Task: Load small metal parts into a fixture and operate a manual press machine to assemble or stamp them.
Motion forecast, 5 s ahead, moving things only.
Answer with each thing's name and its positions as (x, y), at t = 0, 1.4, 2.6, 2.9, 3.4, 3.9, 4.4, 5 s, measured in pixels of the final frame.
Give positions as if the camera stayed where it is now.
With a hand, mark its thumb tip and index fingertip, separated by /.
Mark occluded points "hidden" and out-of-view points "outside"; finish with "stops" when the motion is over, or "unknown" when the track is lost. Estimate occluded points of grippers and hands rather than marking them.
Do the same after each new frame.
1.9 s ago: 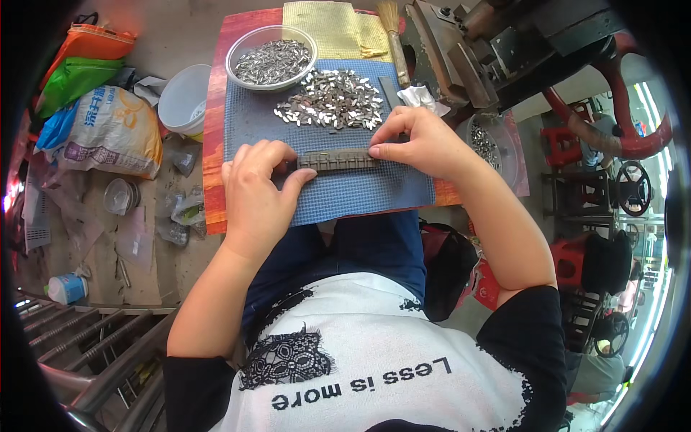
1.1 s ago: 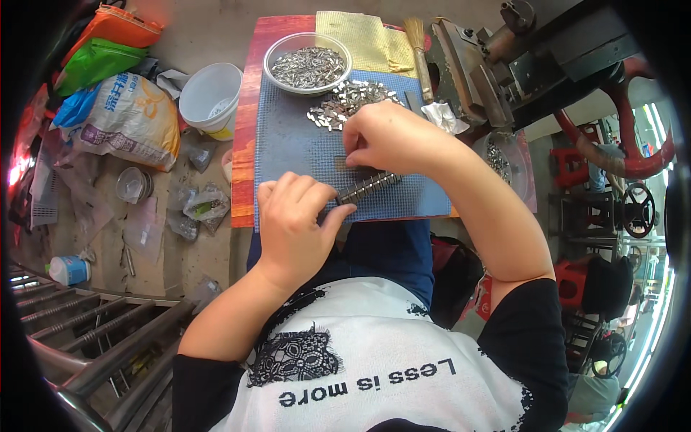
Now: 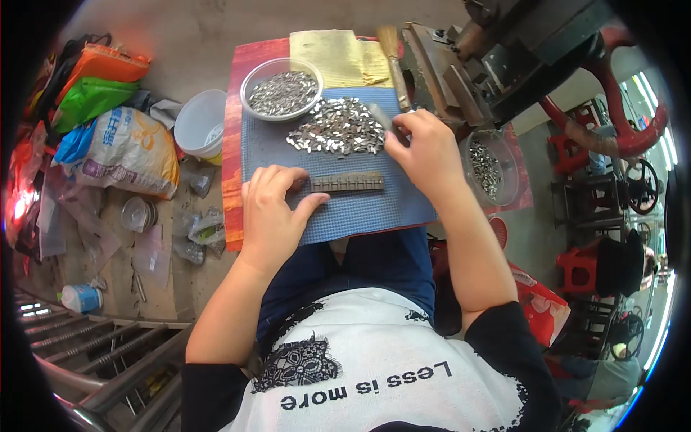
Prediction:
slotted dark metal fixture bar: (347, 184) (472, 90) (463, 90) (450, 71) (451, 74) (464, 91) (505, 151) (506, 149)
flat steel cover strip: (387, 123) (476, 87) (468, 89) (454, 69) (455, 73) (468, 89) (509, 149) (391, 133)
red press handwheel: (605, 94) (605, 94) (602, 72) (603, 74) (603, 73) (606, 75) (604, 85) (604, 85)
sliding steel fixture holder: (462, 94) (462, 94) (457, 93) (445, 71) (445, 75) (456, 93) (466, 91) (466, 91)
left hand: (317, 192)/(305, 179) (460, 130)/(433, 48) (470, 127)/(435, 40) (466, 100)/(423, 21) (468, 107)/(423, 25) (474, 127)/(436, 36) (490, 192)/(525, 105) (396, 164)/(384, 99)
right hand: (388, 140)/(397, 133) (479, 101)/(488, 98) (602, 129)/(627, 153) (642, 113)/(651, 118) (612, 127)/(622, 131) (594, 126)/(601, 134) (505, 154)/(494, 150) (516, 144)/(495, 141)

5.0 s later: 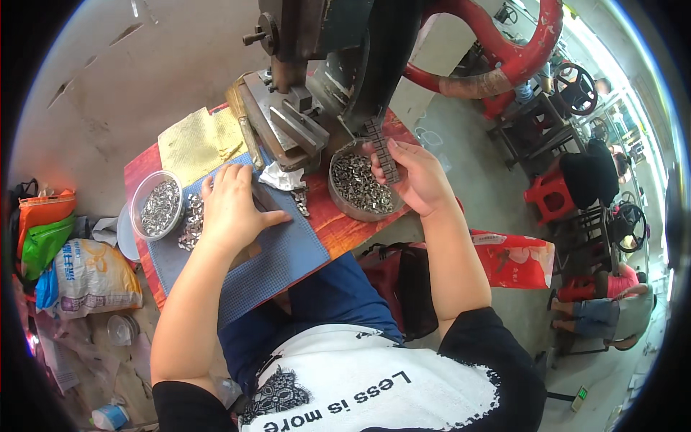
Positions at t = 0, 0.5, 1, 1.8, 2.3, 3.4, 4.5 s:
slotted dark metal fixture bar: (381, 151) (348, 155) (390, 143) (390, 149) (394, 139) (229, 271) (229, 271)
left hand: (281, 220)/(247, 164) (277, 220)/(259, 184) (264, 247)/(247, 212) (246, 270)/(228, 237) (246, 275)/(227, 242) (219, 249)/(213, 240) (211, 276)/(204, 271)
right hand: (390, 140)/(368, 148) (365, 154)/(336, 150) (382, 154)/(379, 140) (397, 143)/(384, 142) (388, 154)/(379, 139) (252, 220)/(251, 214) (258, 239)/(258, 234)

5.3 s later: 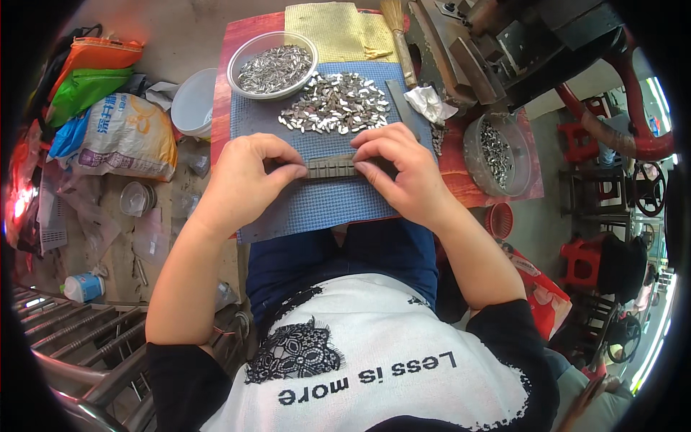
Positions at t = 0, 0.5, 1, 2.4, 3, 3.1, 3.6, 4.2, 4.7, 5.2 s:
left hand: (296, 172)/(296, 164) (340, 134)/(339, 123) (310, 171)/(304, 163) (319, 164)/(313, 156) (318, 136)/(319, 128) (323, 133)/(322, 125) (316, 131)/(311, 126) (315, 152)/(313, 145) (329, 172)/(329, 156) (295, 155)/(291, 131)
right hand: (362, 168)/(363, 156) (367, 147)/(367, 139) (358, 136)/(359, 125) (352, 144)/(351, 133) (354, 155)/(354, 147) (364, 134)/(366, 126) (352, 129)/(362, 124) (348, 165)/(343, 159) (365, 137)/(365, 130) (363, 130)/(364, 123)

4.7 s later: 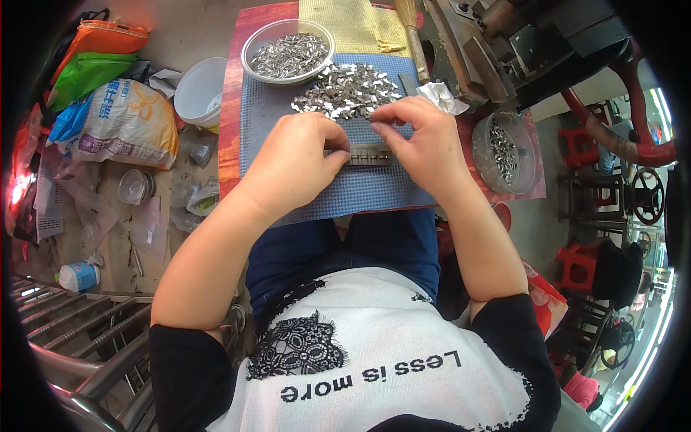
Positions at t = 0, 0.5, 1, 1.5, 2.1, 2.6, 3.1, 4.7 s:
slotted dark metal fixture bar: (360, 159) (360, 159) (360, 159) (360, 159) (360, 159) (360, 159) (360, 159) (320, 156)
left hand: (341, 160)/(341, 145) (308, 142)/(305, 117) (296, 63)/(304, 53) (279, 59)/(283, 50) (293, 54)/(298, 43) (291, 46)/(297, 34) (295, 46)/(277, 41) (323, 165)/(304, 156)
right hand: (379, 127)/(379, 120) (377, 120)/(378, 114) (378, 122)/(379, 117) (366, 100)/(367, 95) (288, 42)/(296, 43) (280, 33)/(295, 41) (285, 30)/(294, 34) (318, 147)/(325, 136)

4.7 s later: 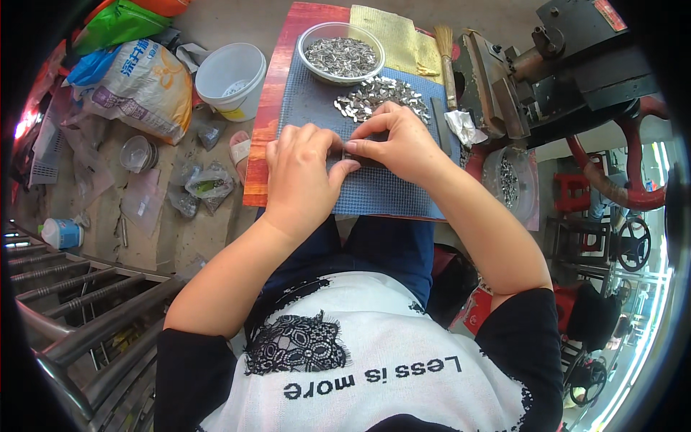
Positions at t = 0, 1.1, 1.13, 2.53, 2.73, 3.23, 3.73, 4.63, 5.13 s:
slotted dark metal fixture bar: (354, 156) (365, 157) (366, 158) (376, 169) (377, 175) (370, 159) (362, 157) (374, 165) (374, 167)
flat steel cover strip: (442, 125) (442, 125) (442, 125) (442, 125) (442, 125) (442, 125) (442, 125) (380, 154) (377, 159)
left hand: (351, 166)/(334, 154) (348, 167)/(335, 155) (348, 167)/(335, 154) (349, 183)/(336, 170) (352, 189)/(339, 178) (351, 165)/(338, 152) (352, 165)/(338, 148) (348, 150)/(342, 150) (356, 157)/(341, 151)
right hand: (349, 148)/(356, 139) (369, 155)/(377, 148) (370, 155)/(378, 148) (349, 127)/(351, 118) (351, 147)/(353, 140) (355, 144)/(362, 142) (352, 146)/(358, 137) (402, 168)/(401, 149) (392, 174)/(390, 155)

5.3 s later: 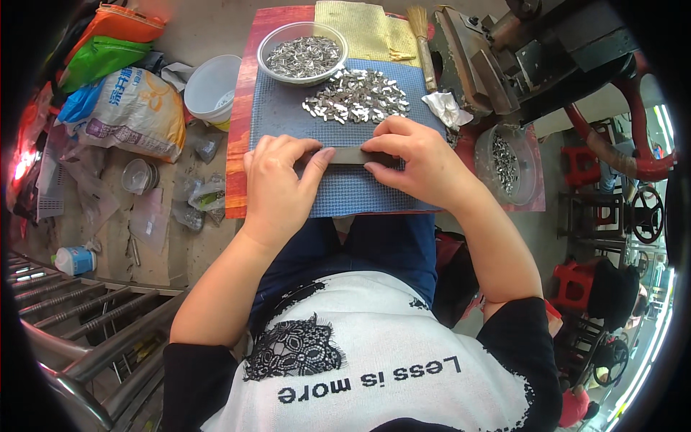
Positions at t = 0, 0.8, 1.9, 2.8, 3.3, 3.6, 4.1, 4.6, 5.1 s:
slotted dark metal fixture bar: (350, 164) (493, 80) (484, 84) (477, 59) (477, 59) (484, 80) (528, 110) (528, 150) (530, 146)
flat steel cover strip: (353, 156) (514, 76) (510, 83) (499, 57) (498, 58) (515, 78) (575, 114) (571, 143) (450, 110)
red press handwheel: (614, 108) (614, 108) (614, 108) (637, 95) (639, 97) (638, 101) (647, 122) stops
sliding steel fixture holder: (490, 80) (490, 80) (490, 80) (481, 57) (483, 58) (495, 79) (552, 93) stops
left hand: (332, 158)/(317, 153) (467, 123)/(446, 38) (495, 121)/(475, 33) (489, 92)/(457, 8) (491, 93)/(456, 8) (493, 122)/(459, 22) (513, 145)/(532, 38) (485, 172)/(516, 73) (411, 141)/(400, 67)
right hand: (374, 169)/(367, 149) (497, 91)/(507, 88) (504, 74)/(492, 81) unknown

